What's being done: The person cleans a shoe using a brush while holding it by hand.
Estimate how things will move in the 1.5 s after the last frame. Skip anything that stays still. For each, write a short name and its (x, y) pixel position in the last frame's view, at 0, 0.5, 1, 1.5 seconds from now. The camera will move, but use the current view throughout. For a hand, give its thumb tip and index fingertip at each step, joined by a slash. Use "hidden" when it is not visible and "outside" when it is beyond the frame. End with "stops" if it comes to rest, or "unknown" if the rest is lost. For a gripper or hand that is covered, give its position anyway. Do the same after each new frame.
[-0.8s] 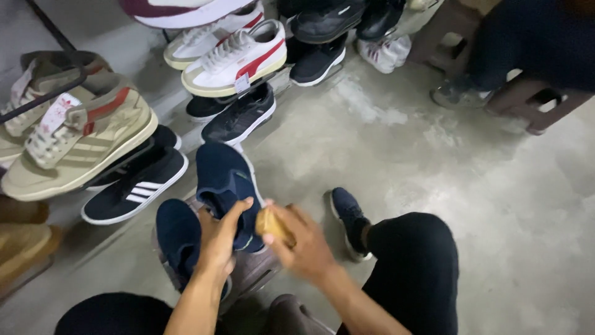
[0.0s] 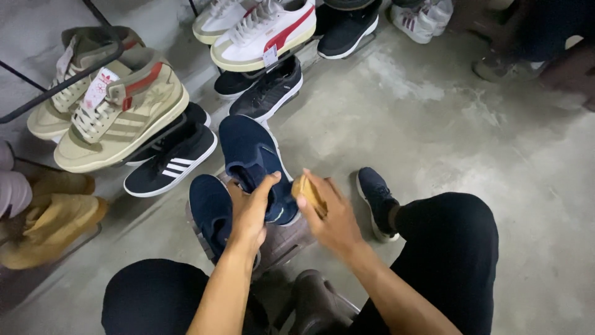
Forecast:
wooden shoe brush: (309, 194) (304, 197) (301, 206) (304, 192)
right hand: (301, 200)/(306, 174) (297, 204)/(301, 177) (294, 215)/(295, 184) (297, 202)/(303, 169)

